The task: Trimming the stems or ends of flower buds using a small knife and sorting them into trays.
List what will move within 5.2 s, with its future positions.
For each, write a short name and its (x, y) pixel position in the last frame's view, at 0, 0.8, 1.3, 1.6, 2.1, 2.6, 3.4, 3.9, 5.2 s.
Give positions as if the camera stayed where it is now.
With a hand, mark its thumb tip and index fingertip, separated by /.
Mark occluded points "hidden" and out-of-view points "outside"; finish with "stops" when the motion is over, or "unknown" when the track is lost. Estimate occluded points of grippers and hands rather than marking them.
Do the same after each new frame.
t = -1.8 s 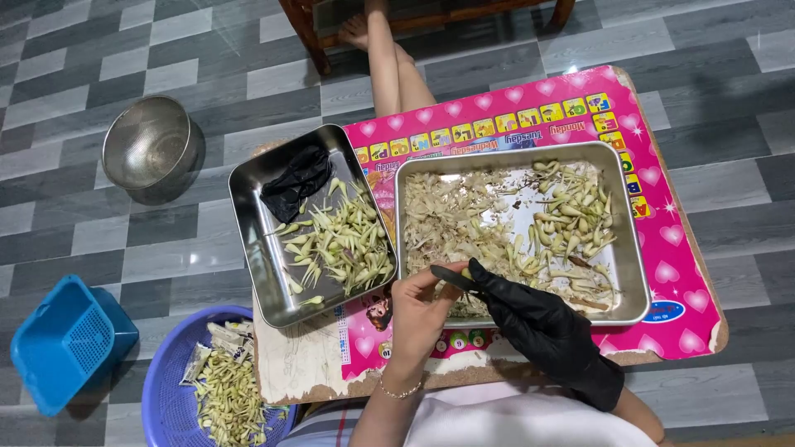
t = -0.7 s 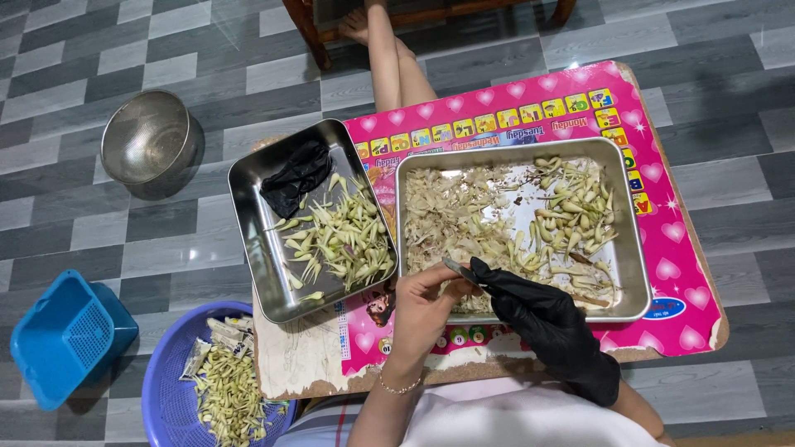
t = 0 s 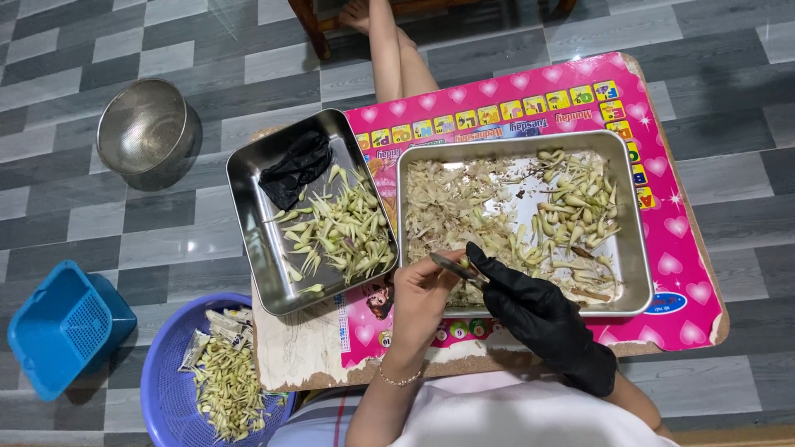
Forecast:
small knife with yellow handle: (468, 274) (467, 264) (462, 273) (461, 267) (464, 268) (468, 280) (464, 281) (474, 279) (493, 271)
left hand: (464, 268)/(466, 253) (471, 271)/(475, 267) (460, 268)/(462, 255) (461, 264)/(460, 247) (464, 267)/(461, 246) (470, 268)/(469, 254) (462, 267)/(463, 255) (463, 267)/(470, 269) (454, 266)/(451, 250)
right hand: (487, 300)/(475, 255) (496, 297)/(477, 261) (483, 304)/(470, 262) (479, 299)/(465, 259) (486, 301)/(472, 263) (480, 302)/(472, 274) (478, 298)/(469, 268) (487, 295)/(471, 257) (506, 290)/(482, 245)

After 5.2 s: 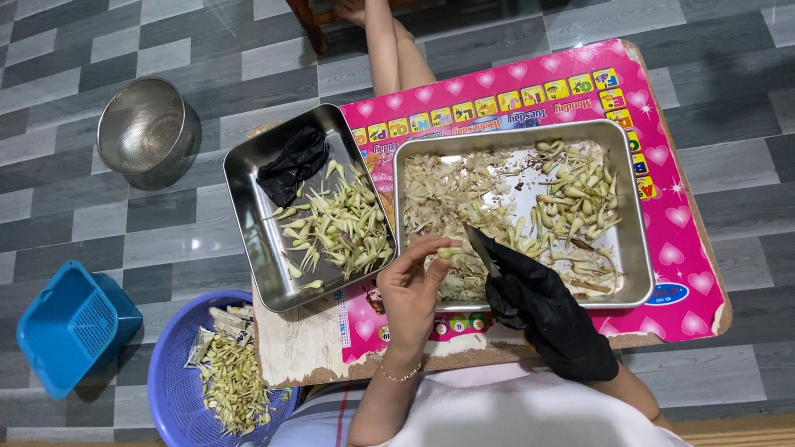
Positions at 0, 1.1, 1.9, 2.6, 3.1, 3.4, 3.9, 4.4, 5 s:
small knife with yellow handle: (489, 263) (492, 261) (483, 267) (477, 273) (468, 277) (465, 281) (463, 270) (463, 277) (489, 264)
left hand: (449, 259)/(447, 243) (462, 263)/(464, 251) (451, 259)/(454, 241) (449, 255)/(450, 235) (448, 255)/(452, 240) (453, 256)/(455, 241) (454, 260)/(458, 253) (454, 261)/(456, 246) (455, 256)/(462, 245)
right hand: (502, 283)/(479, 238) (507, 270)/(491, 244) (496, 282)/(481, 249) (498, 283)/(471, 270) (486, 295)/(472, 261) (491, 293)/(474, 265) (484, 291)/(473, 264) (475, 299)/(468, 268) (496, 279)/(478, 267)

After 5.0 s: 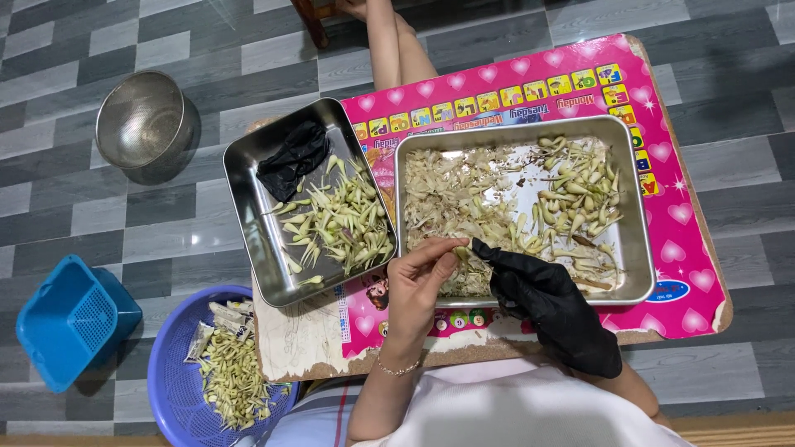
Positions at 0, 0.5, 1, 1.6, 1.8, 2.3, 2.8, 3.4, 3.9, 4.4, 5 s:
small knife with yellow handle: (491, 261) (506, 246) (490, 256) (498, 251) (502, 253) (495, 245) (519, 246) (489, 251) (500, 278) (560, 245) (630, 228)
pale green flower bud: (461, 253) (462, 256) (454, 243) (478, 249) (491, 258) (498, 259) (459, 261) (460, 245) (504, 288) hidden hidden
left hand: (457, 253)/(464, 242) (459, 253)/(470, 241) (452, 252)/(447, 235) (474, 258)/(474, 255) (496, 274)/(488, 268) (495, 278)/(498, 270) (459, 268)/(455, 264) (459, 255)/(452, 252) (494, 309)/(497, 295) (375, 248)/(373, 224) (474, 209)/(470, 182)
right hand: (498, 276)/(480, 264) (522, 257)/(505, 230) (501, 270)/(477, 237) (511, 271)/(489, 237) (520, 272)/(501, 243) (514, 270)/(503, 247) (525, 256)/(499, 222) (508, 266)/(482, 252) (509, 293)/(491, 262) (560, 267)/(542, 220) (623, 239)/(623, 208)

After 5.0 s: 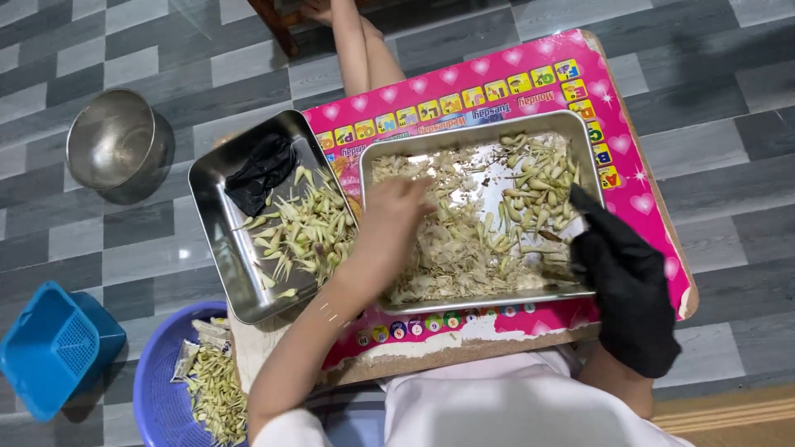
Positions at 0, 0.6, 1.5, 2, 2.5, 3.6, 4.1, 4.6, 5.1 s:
small knife with yellow handle: (584, 226) (601, 224) (508, 240) (441, 256) (439, 268) (437, 270) (463, 247) (431, 277) (433, 276)
left hand: (436, 215)/(431, 188) (518, 146)/(521, 147) (426, 262)/(425, 249) (424, 257)/(431, 243) (430, 265)/(436, 250) (421, 273)/(432, 275) (418, 263)/(417, 257) (413, 262)/(415, 263) (408, 282)/(412, 283)
right hand: (578, 238)/(577, 206) (603, 240)/(600, 205) (505, 268)/(497, 230) (451, 283)/(436, 247) (456, 293)/(439, 259) (461, 294)/(455, 271) (472, 261)/(461, 240) (450, 296)/(436, 258) (455, 294)/(446, 262)

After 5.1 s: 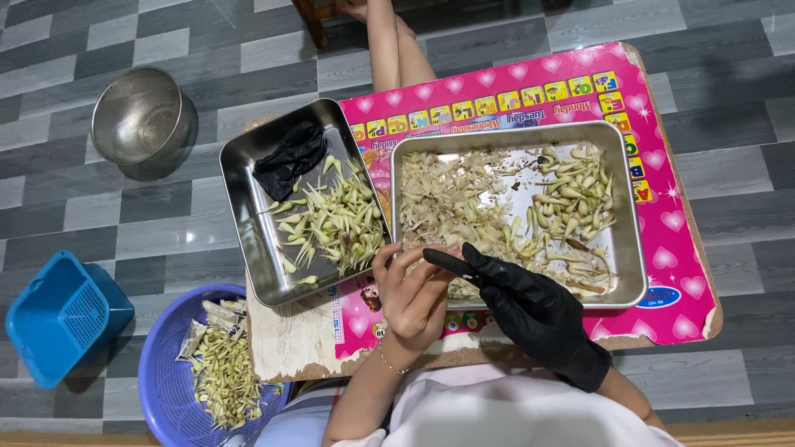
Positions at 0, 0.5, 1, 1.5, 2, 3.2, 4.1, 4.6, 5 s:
small knife with yellow handle: (468, 271) (468, 268) (473, 272) (485, 268) (484, 262) (470, 253) (478, 257) (482, 254) (490, 253)
pale green flower bud: hidden hidden hidden (479, 266) (455, 240) (458, 247) stops
left hand: (448, 273)/(451, 275) (450, 282)/(460, 280) (450, 272)/(465, 277) (461, 279)/(476, 278) (453, 250)/(460, 241) (463, 255)/(460, 246) (459, 255)/(454, 237) stops
right hand: (490, 291)/(483, 258) (491, 287)/(484, 258) (492, 291)/(480, 266) (496, 278)/(483, 263) (488, 284)/(474, 263) (489, 279)/(474, 246) (490, 278)/(471, 252) (499, 263)/(473, 247) (507, 265)/(485, 237)

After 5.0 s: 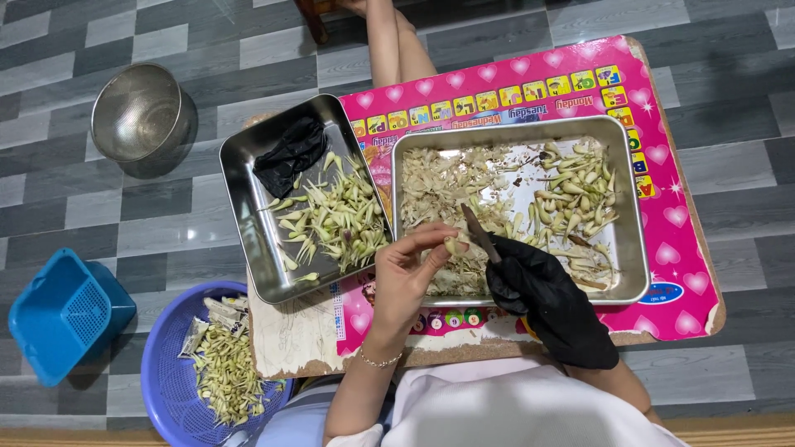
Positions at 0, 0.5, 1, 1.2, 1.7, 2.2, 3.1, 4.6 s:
small knife with yellow handle: (489, 250) (467, 255) (467, 249) (466, 247) (483, 249) (487, 242) (466, 232) (480, 224)
pale green flower bud: (451, 246) (460, 246) (468, 246) (465, 242) (454, 238) (433, 229) (443, 236) (427, 230)
left hand: (453, 248)/(452, 235) (462, 254)/(455, 247) (460, 254)/(459, 249) (456, 254)/(457, 251) (455, 250)/(457, 240) (427, 236)/(436, 224) (441, 238)/(445, 235) (434, 236)/(421, 223)
right hand: (507, 262)/(484, 234) (482, 276)/(467, 242) (494, 276)/(478, 244) (493, 273)/(476, 243) (517, 258)/(481, 250) (494, 254)/(475, 218) (485, 268)/(475, 231) (508, 239)/(476, 230)

